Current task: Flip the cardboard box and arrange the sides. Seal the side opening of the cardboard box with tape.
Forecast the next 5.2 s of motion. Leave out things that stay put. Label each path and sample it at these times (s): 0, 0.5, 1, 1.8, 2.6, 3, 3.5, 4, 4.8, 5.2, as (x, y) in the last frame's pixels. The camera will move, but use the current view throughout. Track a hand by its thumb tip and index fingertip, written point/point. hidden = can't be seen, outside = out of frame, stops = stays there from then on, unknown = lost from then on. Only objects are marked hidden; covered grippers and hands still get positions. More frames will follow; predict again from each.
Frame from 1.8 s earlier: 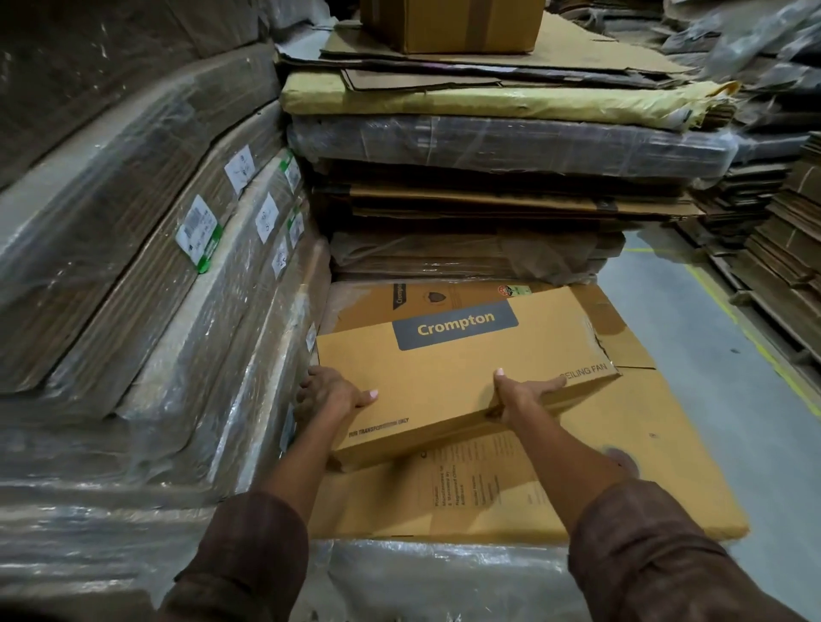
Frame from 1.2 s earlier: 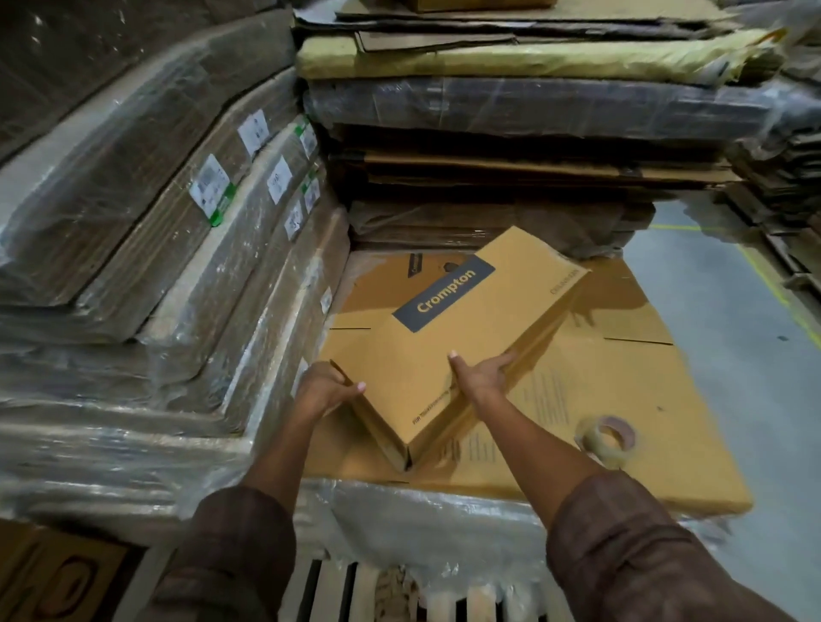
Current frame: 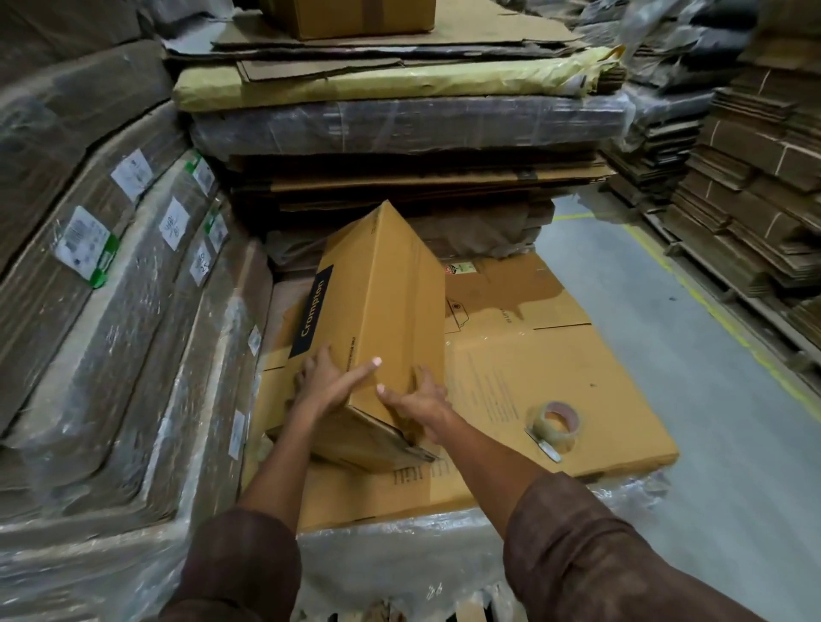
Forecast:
long brown Crompton cardboard box: (372, 336) (367, 332) (405, 325) (372, 337) (372, 337) (371, 338) (371, 340) stops
left hand: (376, 358)/(328, 343) (333, 349)/(312, 348) (334, 358)/(336, 389) (311, 358)/(312, 383) (425, 401)/(405, 367) (423, 401)/(404, 367) (423, 398)/(405, 366) (422, 398)/(405, 365) (422, 397)/(403, 364) (428, 417)/(405, 371)
right hand: (372, 386)/(417, 364) (410, 385)/(434, 406) (456, 396)/(475, 406) (420, 380)/(442, 397) (419, 444)/(429, 438) (420, 453)/(428, 450) (411, 449)/(427, 457) (423, 423)/(427, 443) (417, 445)/(424, 449) (448, 372)/(450, 366)

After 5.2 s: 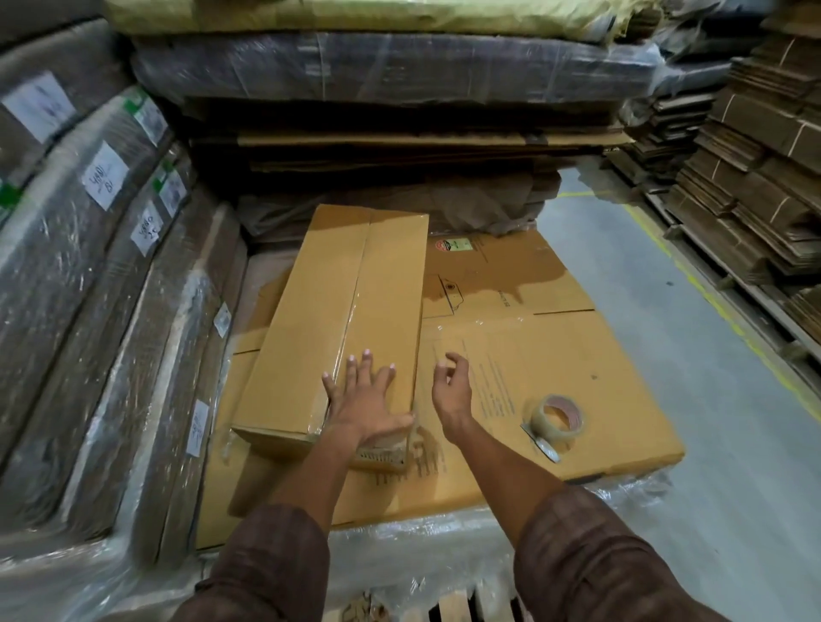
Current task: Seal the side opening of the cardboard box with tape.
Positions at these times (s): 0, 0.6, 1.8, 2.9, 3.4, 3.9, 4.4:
long brown Crompton cardboard box: (346, 331) (334, 338) (348, 318) (395, 319) (373, 319) (376, 271) (374, 272)
left hand: (415, 417)/(391, 362) (411, 423)/(381, 342) (373, 267)/(325, 252) (398, 265)/(399, 236) (409, 345)/(442, 278) (373, 275)/(373, 274) (383, 293)/(371, 292)
right hand: (439, 365)/(443, 357) (393, 348)/(405, 335) (443, 311)/(429, 339) (487, 273)/(539, 297) (502, 278)/(540, 287) (447, 294)/(464, 323) (419, 305)/(474, 292)

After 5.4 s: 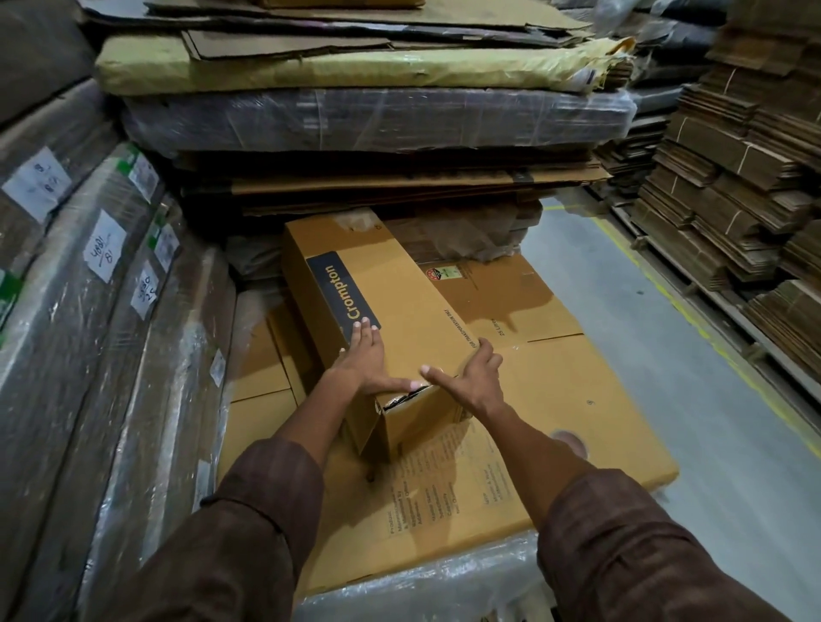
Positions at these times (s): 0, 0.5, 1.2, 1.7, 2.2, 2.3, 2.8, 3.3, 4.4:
long brown Crompton cardboard box: (378, 327) (376, 326) (377, 323) (380, 321) (393, 337) (390, 334) (386, 337) (400, 370) (387, 386)
left hand: (418, 388)/(372, 326) (394, 394)/(368, 328) (402, 419)/(372, 330) (396, 423)/(371, 329) (411, 347)/(370, 325) (401, 321)/(360, 304) (390, 346)/(324, 322) (376, 353)/(333, 329) (375, 360)/(380, 324)
right hand: (422, 368)/(480, 340) (423, 373)/(480, 345) (421, 392)/(482, 348) (427, 384)/(481, 346) (465, 345)/(474, 383) (435, 379)/(453, 403) (405, 361)/(424, 345) (443, 326)/(481, 311) (514, 383)/(563, 370)

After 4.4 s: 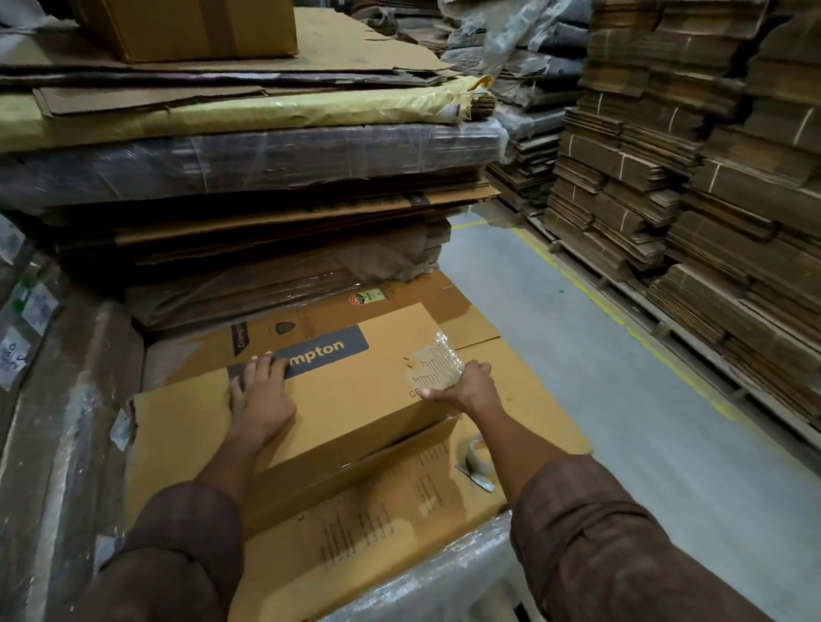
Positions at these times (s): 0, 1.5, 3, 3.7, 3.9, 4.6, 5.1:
long brown Crompton cardboard box: (295, 417) (292, 420) (298, 411) (301, 409) (297, 410) (295, 411) (318, 410)
left hand: (281, 393)/(285, 356) (355, 387)/(317, 368) (434, 355)/(399, 337) stops
right hand: (418, 393)/(466, 373) (439, 396)/(459, 383) (443, 362)/(447, 367) (471, 400)/(459, 406) (451, 422)/(455, 423) (450, 426)/(455, 430) (480, 411)/(455, 426)

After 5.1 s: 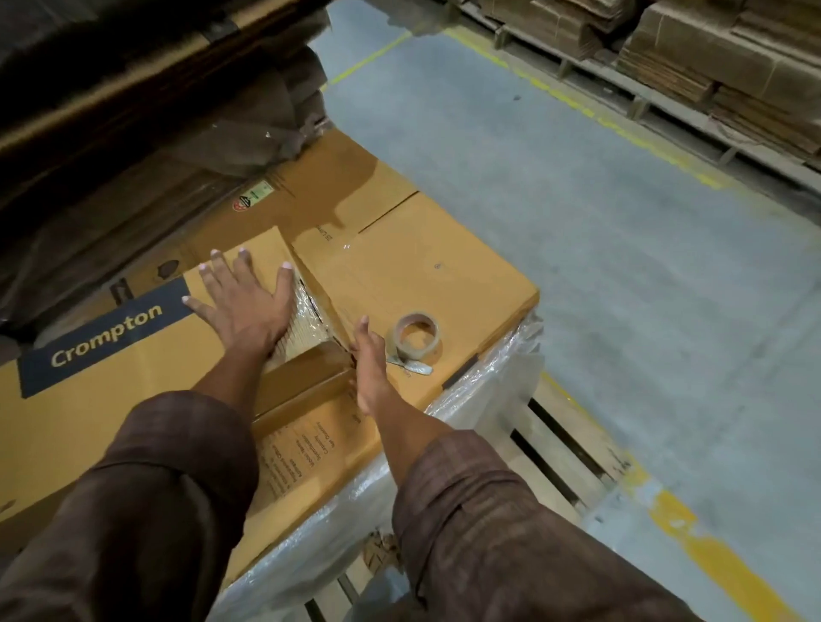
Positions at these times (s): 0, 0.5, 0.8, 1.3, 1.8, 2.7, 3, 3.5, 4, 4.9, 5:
long brown Crompton cardboard box: (135, 391) (130, 387) (122, 388) (123, 393) (121, 395) (104, 411) (122, 410) (86, 386) (150, 367) (180, 348) (180, 342)
left hand: (285, 265)/(240, 255) (281, 267)/(240, 254) (280, 266)/(240, 254) (279, 268)/(240, 255) (283, 270)/(240, 255) (126, 371)/(80, 339) outside outside outside/(46, 510) (77, 409)/(30, 383) (85, 410)/(28, 363)
right hand: (360, 312)/(354, 331) (342, 334)/(351, 331) (340, 341)/(359, 330) (350, 359)/(348, 330) (335, 365)/(347, 313) (170, 342)/(210, 290) (178, 343)/(257, 288) (196, 248)/(271, 247) (197, 306)/(262, 312) (174, 376)/(243, 363) (183, 375)/(235, 365)

